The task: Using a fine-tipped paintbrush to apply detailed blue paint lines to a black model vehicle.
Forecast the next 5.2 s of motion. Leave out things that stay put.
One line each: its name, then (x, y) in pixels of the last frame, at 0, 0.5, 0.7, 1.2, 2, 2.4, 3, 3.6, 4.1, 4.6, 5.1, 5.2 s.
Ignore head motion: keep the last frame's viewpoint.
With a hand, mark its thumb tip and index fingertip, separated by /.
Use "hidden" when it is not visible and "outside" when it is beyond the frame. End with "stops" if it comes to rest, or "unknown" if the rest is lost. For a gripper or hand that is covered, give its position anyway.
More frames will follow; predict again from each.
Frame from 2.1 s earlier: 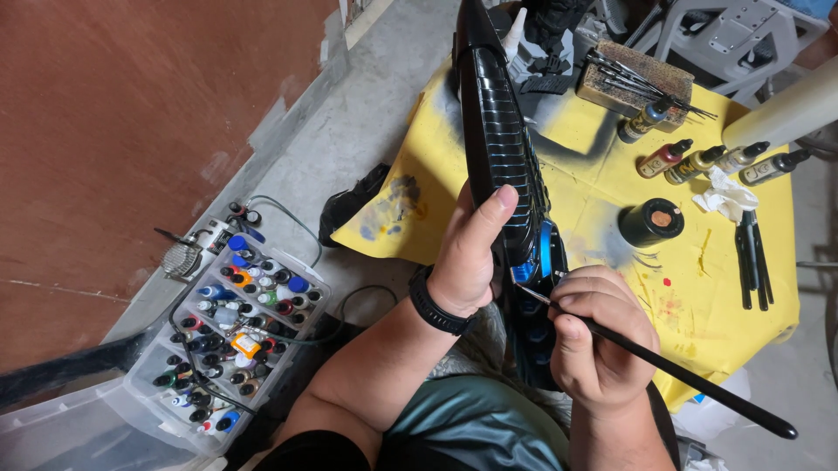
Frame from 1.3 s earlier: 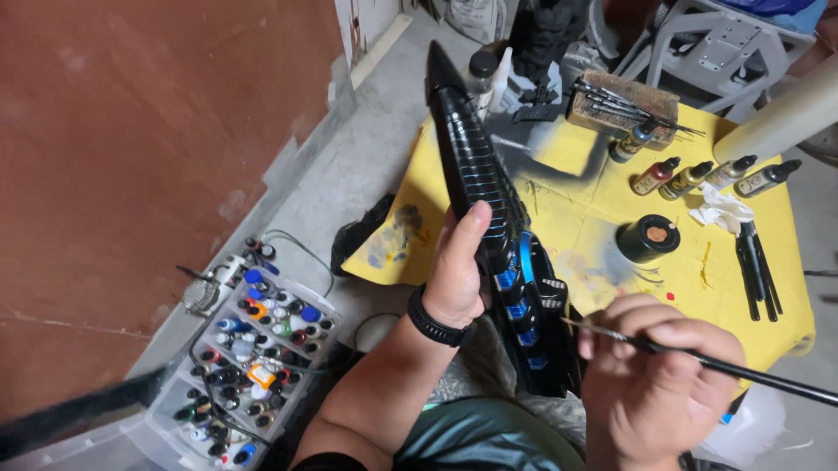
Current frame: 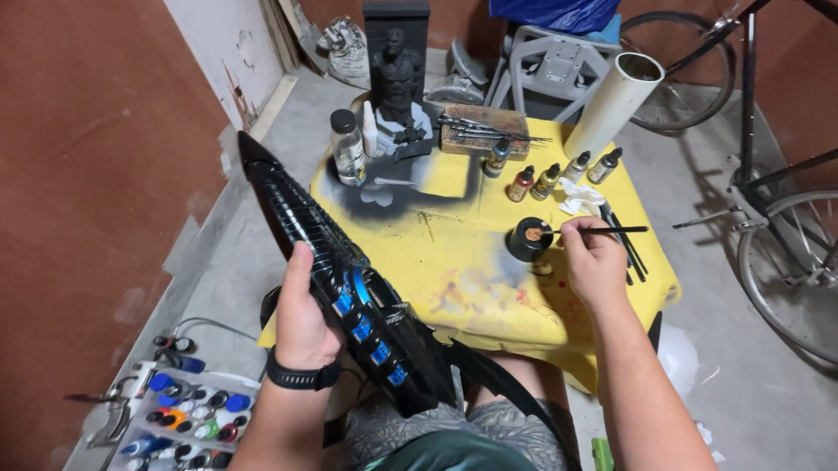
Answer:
black model vehicle with blue accents: (346, 281) (368, 294) (386, 303) (391, 316) (397, 317) stops
fine-tipped black paintbrush: (596, 230) (600, 321) (547, 387) (540, 411) (502, 427) (492, 437) (487, 437) (486, 434) stops
left hand: (301, 246)/(326, 232) (334, 255)/(360, 249) (361, 262)/(386, 265) (370, 267)/(395, 281) (382, 268)/(401, 288) (381, 269)/(404, 275) stops
right hand: (571, 227)/(566, 229) (565, 328)/(570, 311) (500, 393)/(492, 377) (487, 408)/(475, 395) (458, 422)/(455, 400) (442, 425)/(441, 403) stops

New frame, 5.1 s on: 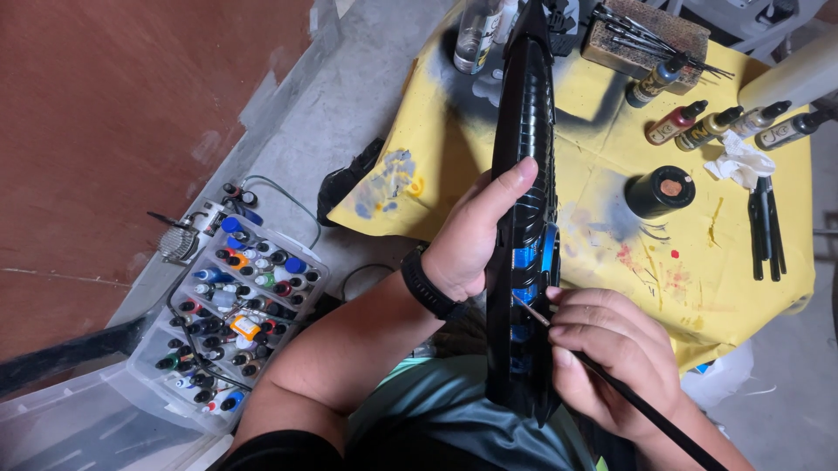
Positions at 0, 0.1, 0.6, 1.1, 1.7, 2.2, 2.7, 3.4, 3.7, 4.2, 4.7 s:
left hand: (530, 164)/(546, 178) (530, 163)/(545, 185) (530, 164)/(539, 187) (529, 165)/(540, 183) (530, 165)/(539, 188) stops

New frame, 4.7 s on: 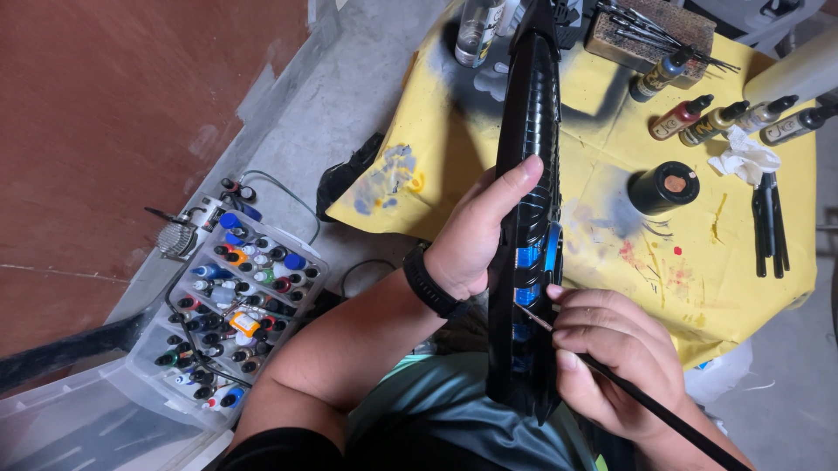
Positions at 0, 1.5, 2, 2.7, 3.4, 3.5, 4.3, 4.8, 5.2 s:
black model vehicle with blue accents: (532, 228) (529, 226) (529, 227) (529, 226) (518, 214) (518, 212) (520, 201) (502, 194) (508, 199)
fine-tipped black paintbrush: (631, 390) (678, 338) (672, 342) (670, 344) (753, 303) (759, 302) (819, 294) outside outside
left hand: (537, 161)/(539, 189) (534, 160)/(546, 181) (534, 162)/(545, 179) (533, 161)/(546, 182) (509, 145)/(529, 148) (510, 143)/(528, 152) (517, 132)/(517, 139) (473, 132)/(515, 141) (455, 139)/(523, 146)
right hand: (561, 359)/(564, 338) (573, 319)/(571, 314) (569, 322)/(565, 317) (569, 322)/(565, 314) (707, 304)/(702, 286) (714, 303)/(714, 286) (785, 298)/(785, 277) outside (833, 291)/(830, 280)

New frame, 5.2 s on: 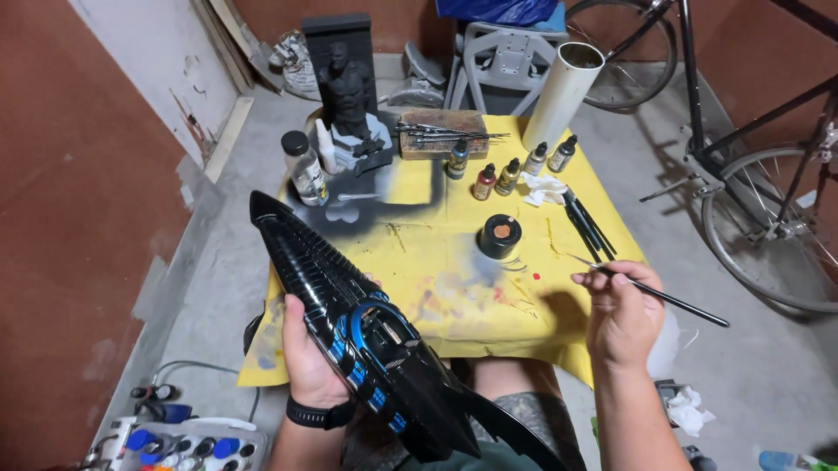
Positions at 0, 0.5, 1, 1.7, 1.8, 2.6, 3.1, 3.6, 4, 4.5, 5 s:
black model vehicle with blue accents: (356, 321) (346, 313) (338, 317) (373, 331) stops
fine-tipped black paintbrush: (649, 289) (565, 233) (572, 254) (519, 431) (523, 441) (481, 467) stops
left hand: (289, 297)/(352, 275) (276, 297)/(326, 266) (291, 287)/(330, 274) (344, 287)/(371, 286) (346, 287)/(372, 290) (345, 286)/(371, 288) (343, 287)/(369, 296) (341, 287)/(367, 299) (343, 287)/(367, 298) stops
right hand: (617, 276)/(611, 270) (538, 232)/(532, 235) (553, 252)/(556, 248) (466, 442)/(460, 429) (454, 449)/(460, 442) (435, 464)/(432, 444) stops

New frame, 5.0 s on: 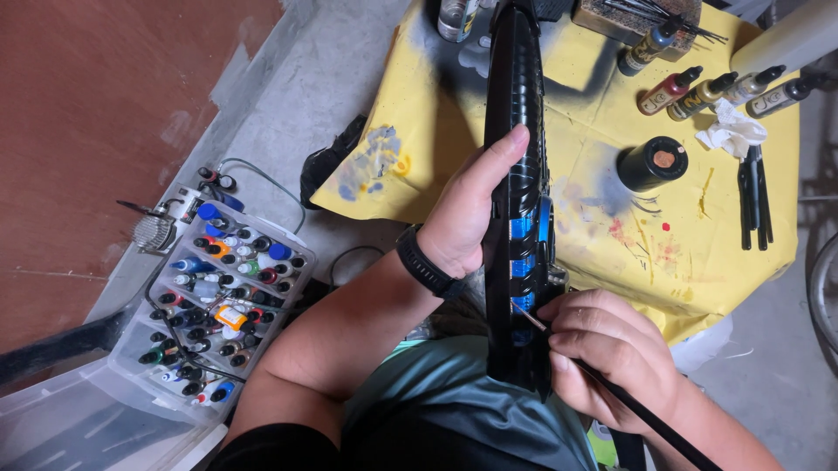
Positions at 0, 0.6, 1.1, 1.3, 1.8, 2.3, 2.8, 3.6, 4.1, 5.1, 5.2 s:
fine-tipped black paintbrush: (618, 391) (619, 386) (620, 388) (621, 389) (625, 390) (627, 391) (640, 393) (670, 348) (667, 350) stops
right hand: (554, 363)/(557, 340) (557, 360)/(558, 337) (556, 361)/(558, 338) (557, 363)/(558, 340) (558, 359)/(559, 339) (560, 364)/(561, 344) (565, 365)/(564, 345) (574, 334)/(570, 326) stops

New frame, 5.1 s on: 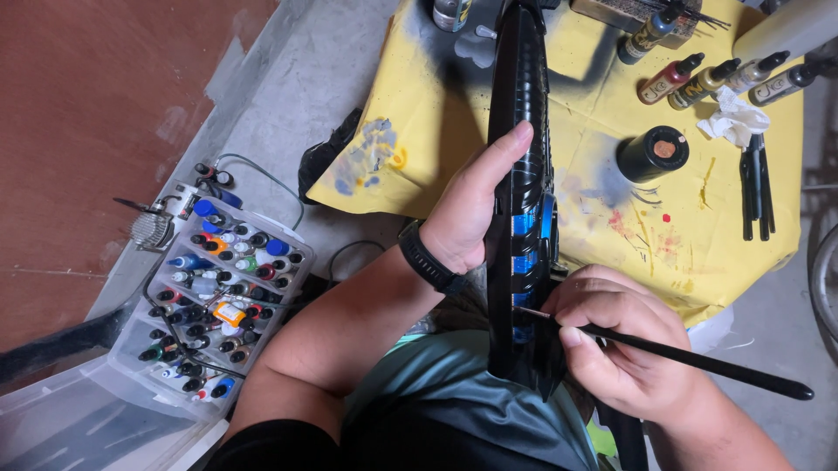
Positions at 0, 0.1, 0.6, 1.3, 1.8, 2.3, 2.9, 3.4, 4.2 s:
black model vehicle with blue accents: (524, 196) (524, 196) (516, 204) (506, 175) (488, 161) (468, 146) (498, 165) (501, 172) (506, 172)
fine-tipped black paintbrush: (664, 349) (664, 349) (810, 300) (830, 280) (806, 272) (750, 310) (639, 385) (621, 387) (623, 389)
left hand: (528, 127)/(545, 154) (527, 126)/(544, 153) (484, 116)/(539, 129) (424, 118)/(532, 98) (412, 115)/(529, 84) (402, 146)/(514, 100) (393, 167)/(507, 100) (393, 167)/(507, 87) (385, 173)/(499, 77)
right hand: (570, 333)/(565, 320) (570, 330)/(565, 318) (798, 310)/(786, 290) outside outside/(826, 277) outside/(721, 449) (602, 390)/(617, 362) (572, 375)/(601, 354) (574, 372)/(597, 345)

